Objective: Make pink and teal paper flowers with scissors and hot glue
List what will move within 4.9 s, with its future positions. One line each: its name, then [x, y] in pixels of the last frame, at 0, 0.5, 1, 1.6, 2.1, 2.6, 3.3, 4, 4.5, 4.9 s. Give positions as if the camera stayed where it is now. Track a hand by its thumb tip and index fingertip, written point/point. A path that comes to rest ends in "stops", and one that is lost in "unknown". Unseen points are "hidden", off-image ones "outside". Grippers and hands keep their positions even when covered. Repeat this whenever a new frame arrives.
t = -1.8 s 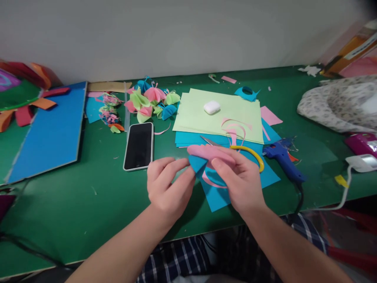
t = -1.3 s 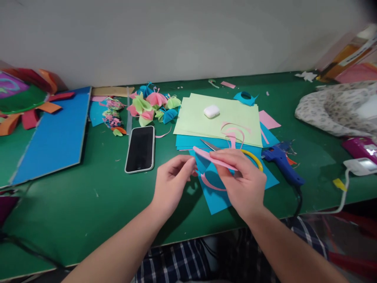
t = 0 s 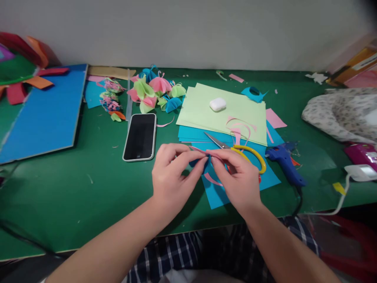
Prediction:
pink and teal folded paper flower piece: [204, 156] [206, 156] [207, 155] [205, 154] [203, 151] [211, 153] [208, 157] [212, 158] [215, 160] [211, 161]
left hand: [202, 158]/[203, 155] [204, 160]/[206, 155] [204, 162]/[207, 154] [202, 162]/[206, 160] [201, 165]/[206, 161] [205, 169]/[205, 163] [203, 168]/[206, 168] [204, 169]/[210, 168] [203, 161]/[204, 161] [205, 163]/[205, 160]
right hand: [214, 159]/[205, 152] [215, 158]/[210, 155] [216, 159]/[211, 155] [214, 164]/[207, 157] [213, 167]/[209, 159] [225, 160]/[221, 151] [219, 166]/[214, 159] [223, 162]/[217, 167] [222, 161]/[214, 157] [219, 167]/[210, 157]

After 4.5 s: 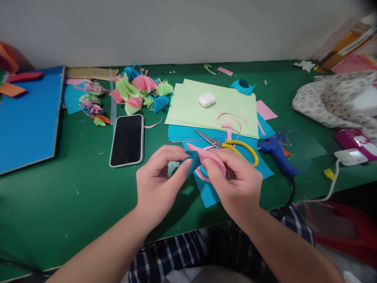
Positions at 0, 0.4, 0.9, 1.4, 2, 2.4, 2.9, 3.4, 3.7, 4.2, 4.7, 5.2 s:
pink and teal folded paper flower piece: [201, 159] [197, 161] [199, 167] [205, 165] [206, 153] [203, 149] [205, 152] [205, 154] [206, 155] [208, 155] stops
blue hot glue gun: [277, 153] [277, 153] [277, 153] [277, 153] [277, 153] [277, 153] [295, 145] [300, 195] [282, 198] [276, 196] stops
left hand: [190, 161]/[190, 162] [192, 163]/[192, 160] [190, 163]/[191, 159] [191, 159]/[193, 156] [188, 157]/[193, 155] [186, 155]/[189, 152] [187, 160]/[191, 159] [184, 163]/[190, 169] [188, 164]/[192, 171] [188, 165]/[194, 169] stops
right hand: [208, 160]/[199, 156] [205, 167]/[194, 157] [199, 172]/[191, 157] [223, 158]/[217, 152] [249, 137]/[247, 132] [280, 162]/[294, 156] [285, 154]/[291, 150] [309, 218]/[264, 211] [290, 222]/[253, 215] [275, 216]/[254, 215] [285, 215]/[252, 217] [282, 214]/[252, 217]

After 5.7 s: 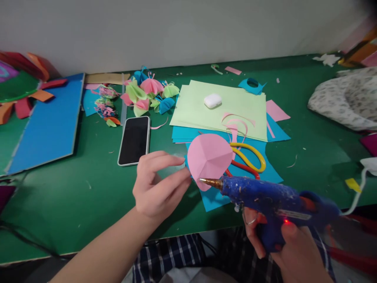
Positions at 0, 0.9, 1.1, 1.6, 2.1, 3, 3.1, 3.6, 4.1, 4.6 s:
blue hot glue gun: [274, 204] [278, 202] [278, 200] [282, 195] [281, 196] [281, 195] [281, 194] [281, 190] [283, 189] [283, 186]
right hand: [285, 225]/[253, 224] [283, 227]/[251, 225] [283, 225]/[252, 223] [283, 219]/[252, 219] [281, 219]/[251, 220] [282, 219]/[252, 220] [282, 218]/[251, 220] [280, 213]/[253, 216] [278, 212]/[253, 216] [278, 208]/[252, 215]

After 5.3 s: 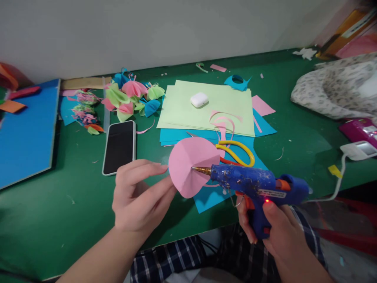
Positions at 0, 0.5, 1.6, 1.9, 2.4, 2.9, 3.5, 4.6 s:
blue hot glue gun: [257, 186] [256, 185] [257, 189] [258, 192] [259, 195] [260, 199] [261, 206] [274, 155]
right hand: [263, 200]/[241, 211] [262, 200]/[241, 212] [262, 203]/[241, 216] [264, 207]/[243, 218] [268, 213]/[244, 219] [268, 217]/[244, 224] [274, 226]/[242, 229] [236, 167]/[231, 158]

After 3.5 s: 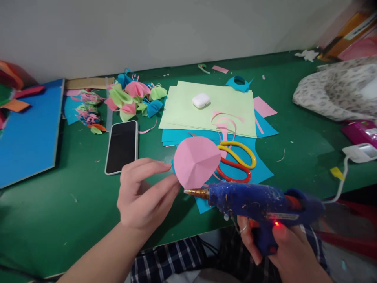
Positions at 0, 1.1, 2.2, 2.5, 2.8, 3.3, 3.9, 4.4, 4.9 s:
pink and teal folded paper flower piece: [196, 163] [191, 165] [186, 166] stops
blue hot glue gun: [264, 207] [276, 156] stops
left hand: [178, 173]/[178, 178] [171, 174]/[173, 181] [181, 175]/[186, 177] [184, 176]/[187, 177] [185, 177]/[187, 178] stops
right hand: [277, 226]/[244, 229] [239, 168]/[234, 158] [208, 182]/[194, 177] [205, 184]/[193, 181] [202, 186]/[192, 181] [202, 185]/[192, 181] stops

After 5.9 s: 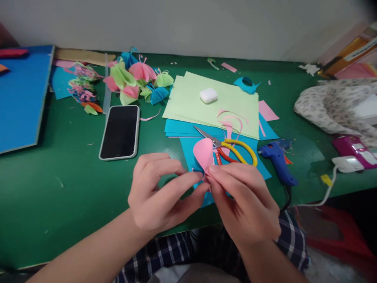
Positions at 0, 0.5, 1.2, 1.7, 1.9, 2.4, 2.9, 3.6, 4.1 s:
pink and teal folded paper flower piece: [203, 160] [207, 157] [206, 158] [207, 158] [215, 158] [224, 174] [223, 176] [224, 181] [224, 186]
left hand: [203, 178]/[202, 178] [198, 175]/[203, 177] [199, 177]/[203, 176] [187, 159]/[190, 161] [191, 164]/[195, 164] [197, 176]/[204, 169] [197, 174]/[206, 175] [200, 176]/[208, 171] [201, 176]/[210, 179]
right hand: [213, 179]/[209, 173] [211, 177]/[205, 174] [213, 178]/[208, 173] [221, 164]/[219, 159] [218, 166]/[223, 158] [224, 169]/[229, 166] [218, 173]/[226, 154] [218, 179]/[222, 175] [222, 181]/[223, 176]

